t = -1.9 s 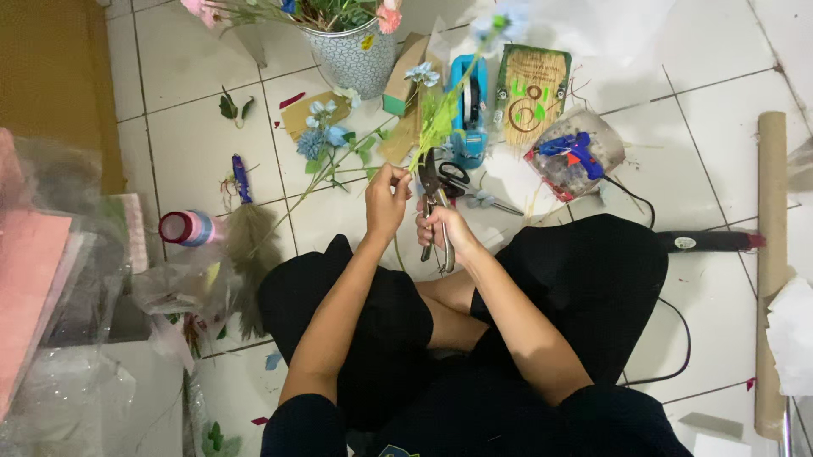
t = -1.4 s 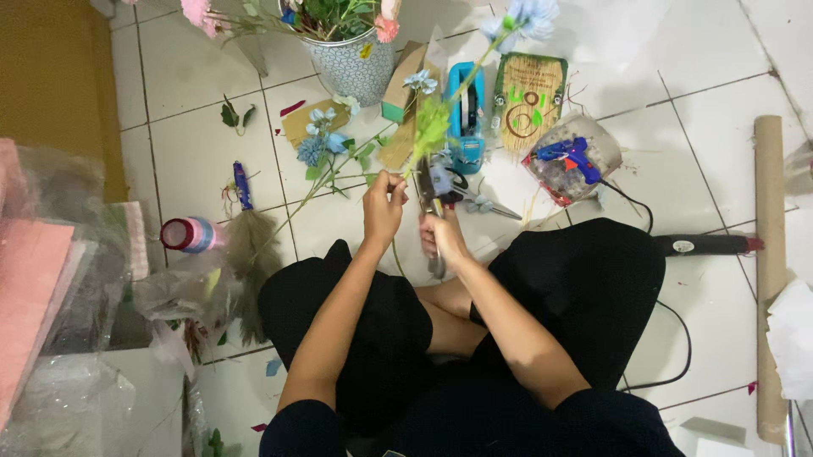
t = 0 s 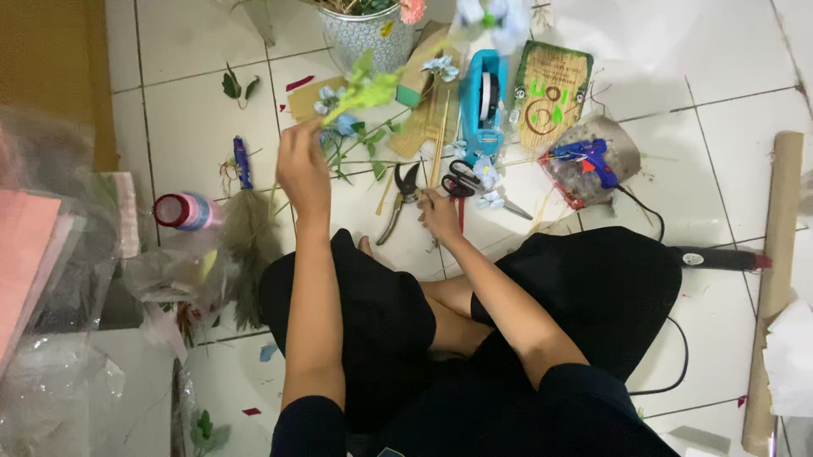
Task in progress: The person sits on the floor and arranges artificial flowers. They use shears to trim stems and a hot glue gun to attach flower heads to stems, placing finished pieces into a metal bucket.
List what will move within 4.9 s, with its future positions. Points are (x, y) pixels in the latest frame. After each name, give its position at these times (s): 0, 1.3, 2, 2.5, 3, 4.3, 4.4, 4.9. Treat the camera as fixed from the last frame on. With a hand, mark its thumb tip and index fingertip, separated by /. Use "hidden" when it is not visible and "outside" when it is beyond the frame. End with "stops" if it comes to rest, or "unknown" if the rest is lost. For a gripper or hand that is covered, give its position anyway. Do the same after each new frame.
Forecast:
single pale blue flower with yellow centre: (485, 174) (485, 174) (485, 174) (485, 174) (480, 178) (465, 173) (468, 172) (466, 186)
black heat gun with red nozzle: (718, 259) (718, 259) (718, 259) (718, 259) (718, 259) (718, 259) (718, 259) (680, 232)
left hand: (317, 134)/(318, 123) (356, 158)/(333, 125) (409, 188)/(407, 165) (433, 239)/(438, 219) (420, 224)/(413, 209) (453, 208)/(455, 209) stops
right hand: (424, 200)/(422, 196) (517, 124)/(516, 119) (501, 178)/(501, 174) (488, 232)/(487, 213) (483, 200)/(486, 185) (690, 226)/(695, 211) (723, 254)/(732, 239) (630, 257)/(642, 256)

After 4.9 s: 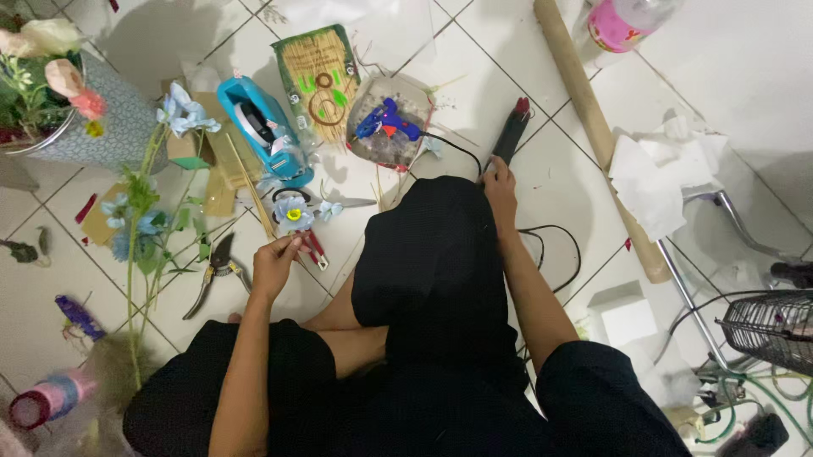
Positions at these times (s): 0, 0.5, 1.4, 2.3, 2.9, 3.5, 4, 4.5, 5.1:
single pale blue flower with yellow centre: (293, 213) (245, 223) (323, 188) (191, 165) (282, 186) (343, 216) (256, 212) (278, 217) (288, 217)
black heat gun with red nozzle: (508, 137) (542, 123) (371, 168) (251, 134) (328, 167) (373, 164) (382, 146) (375, 167) (361, 168)
left hand: (300, 241)/(305, 235) (289, 234)/(302, 232) (386, 198)/(392, 169) (286, 144)/(271, 113) (348, 182)/(354, 162) (353, 252)/(373, 238) (284, 250)/(283, 234) (287, 244)/(292, 240) (293, 246)/(296, 244)
right hand: (475, 185)/(483, 178) (521, 166)/(529, 165) (405, 210)/(413, 156) (567, 223)/(595, 197) (398, 162)/(359, 158) (424, 126)/(385, 135) (419, 133)/(397, 137) (406, 142)/(394, 138) (384, 153)/(399, 141)

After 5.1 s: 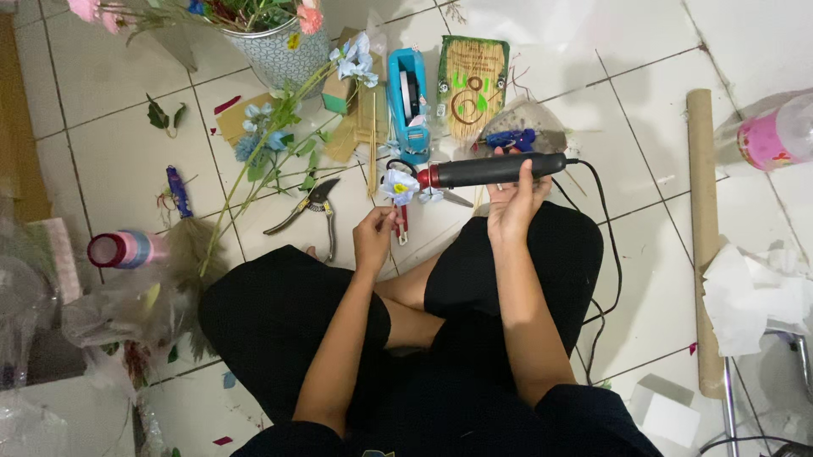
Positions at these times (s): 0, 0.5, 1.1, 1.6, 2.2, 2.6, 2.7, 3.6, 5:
long stem with pale blue blossoms and light green leaves: (285, 112) (285, 112) (285, 112) (285, 112) (285, 112) (285, 112) (285, 112) (285, 112) (245, 111)
single pale blue flower with yellow centre: (400, 185) (405, 191) (403, 192) (406, 196) (426, 211) (394, 225) (386, 223) (401, 194) (447, 175)
black heat gun with red nozzle: (493, 170) (495, 176) (492, 174) (493, 175) (662, 238) (668, 298) (681, 303) stops
leafy branch with small pale blue flowers: (273, 165) (273, 165) (273, 165) (273, 165) (273, 165) (273, 165) (273, 165) (273, 165) (201, 128)
left hand: (393, 213)/(395, 212) (393, 215)/(391, 210) (394, 216)/(393, 211) (396, 218)/(395, 212) (400, 231)/(400, 227) (360, 233)/(362, 228) (354, 232)/(355, 227) (381, 251)/(386, 236) (218, 175)/(223, 160)
right hand: (527, 165)/(539, 160) (541, 168)/(540, 168) (536, 166)/(543, 164) (538, 165)/(549, 164) (726, 265)/(701, 246) (706, 330)/(687, 316) (707, 336)/(689, 323) (388, 214)/(381, 205) (286, 194)/(274, 175)

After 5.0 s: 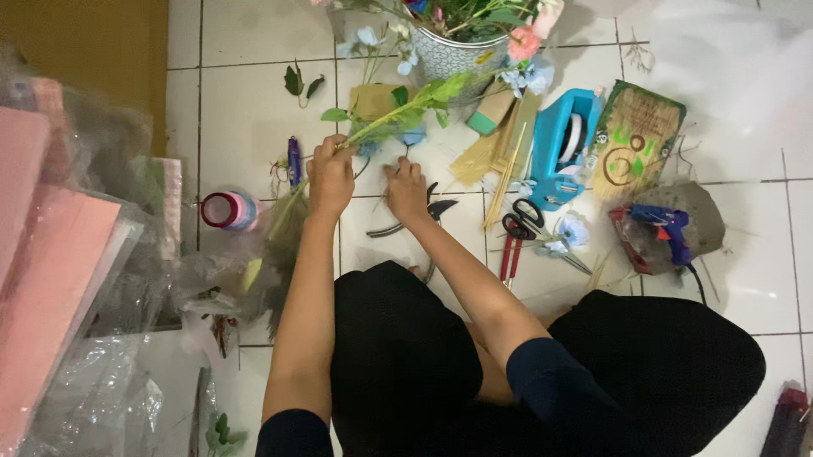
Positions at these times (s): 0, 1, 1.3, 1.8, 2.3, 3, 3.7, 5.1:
long stem with pale blue blossoms and light green leaves: (406, 112) (403, 97) (411, 103) (415, 112) (415, 112) (415, 112) (433, 136) (467, 208)
leafy branch with small pale blue flowers: (356, 117) (336, 97) (357, 124) (368, 136) (368, 136) (368, 136) (390, 151) (434, 182)
dusty blue pompom flower: (368, 146) (380, 176) (426, 187) (432, 185) (482, 198) (506, 235) stops
light blue rose: (412, 135) (425, 158) (488, 185) (503, 254) (552, 206) (533, 213) stops
left hand: (347, 163)/(357, 149) (332, 148)/(328, 131) (339, 169)/(332, 156) (430, 214)/(438, 190) (477, 221)/(477, 209) (428, 188)/(431, 163) (359, 159)/(353, 151) (367, 176)/(361, 173)
right hand: (394, 194)/(388, 170) (402, 197)/(396, 191) (446, 214)/(448, 213) (509, 281)/(506, 272) (541, 290)/(520, 258) (506, 279)/(500, 264) (502, 275)/(494, 263) (498, 279)/(488, 266)

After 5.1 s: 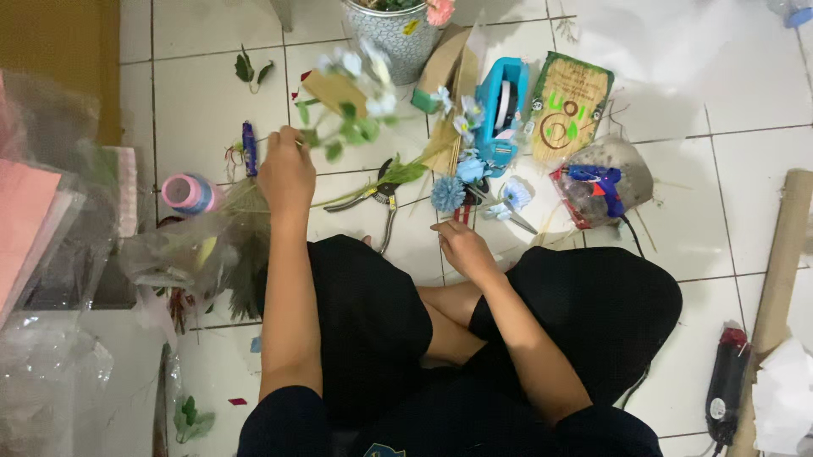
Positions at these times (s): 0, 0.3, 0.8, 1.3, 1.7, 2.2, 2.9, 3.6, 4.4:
leafy branch with small pale blue flowers: (340, 127) (333, 125) (358, 155) (357, 183) stops
patterned metal bucket of artificial flowers: (391, 36) (391, 36) (391, 36) (399, 35) (386, 43) (380, 45) (356, 54) (348, 52) (374, 35)
white rose: hidden hidden hidden (409, 21) (409, 21) (409, 21) (409, 21) (409, 21) (427, 4)
left hand: (304, 144)/(297, 141) (313, 163)/(307, 152) (329, 141)/(314, 114) (400, 62)/(399, 21) (409, 132)/(400, 86) (428, 148)/(414, 104) (360, 112)/(380, 74) (385, 120)/(402, 97) (331, 46)/outside
right hand: (443, 239)/(434, 228) (443, 237)/(435, 227) (441, 235)/(432, 225) (445, 232)/(437, 219) (418, 118)/(425, 74) (419, 116)/(417, 97) (413, 134)/(416, 98) (429, 93)/(439, 72) (420, 18)/(439, 2)

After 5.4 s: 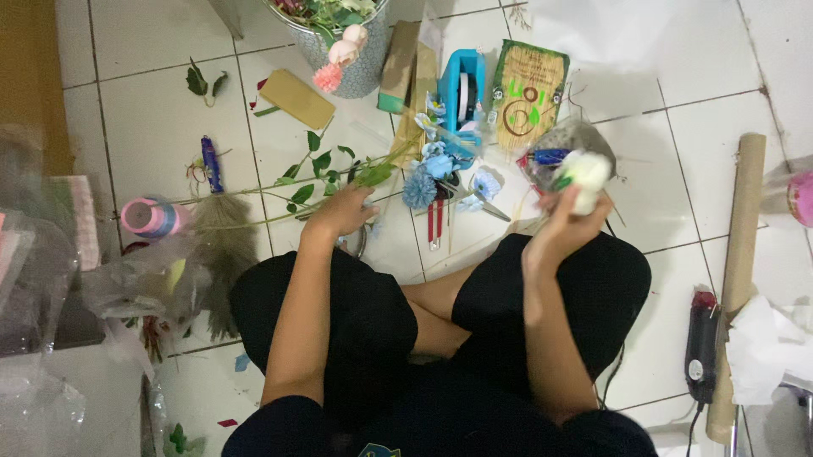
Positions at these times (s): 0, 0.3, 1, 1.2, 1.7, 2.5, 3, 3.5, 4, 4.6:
white rose: (583, 178) (516, 177) (447, 154) (418, 139) (408, 170) (450, 165) (439, 179) (437, 178) (439, 176) (437, 165)
left hand: (377, 209)/(373, 187) (412, 199)/(411, 174) (361, 173)/(361, 170) (324, 166)/(327, 167) (296, 160)/(303, 166) (352, 167)/(354, 166) (345, 168)/(350, 167) (345, 173)/(349, 173) (347, 176)/(349, 158) (376, 194)/(376, 177)
right hand: (575, 183)/(584, 184) (518, 185)/(519, 185) (451, 193)/(471, 162) (422, 185)/(429, 151) (414, 186)/(424, 147) (476, 169)/(458, 166) (411, 207)/(457, 148) (432, 185)/(445, 169) (426, 194)/(452, 157) (616, 350)/(631, 333)

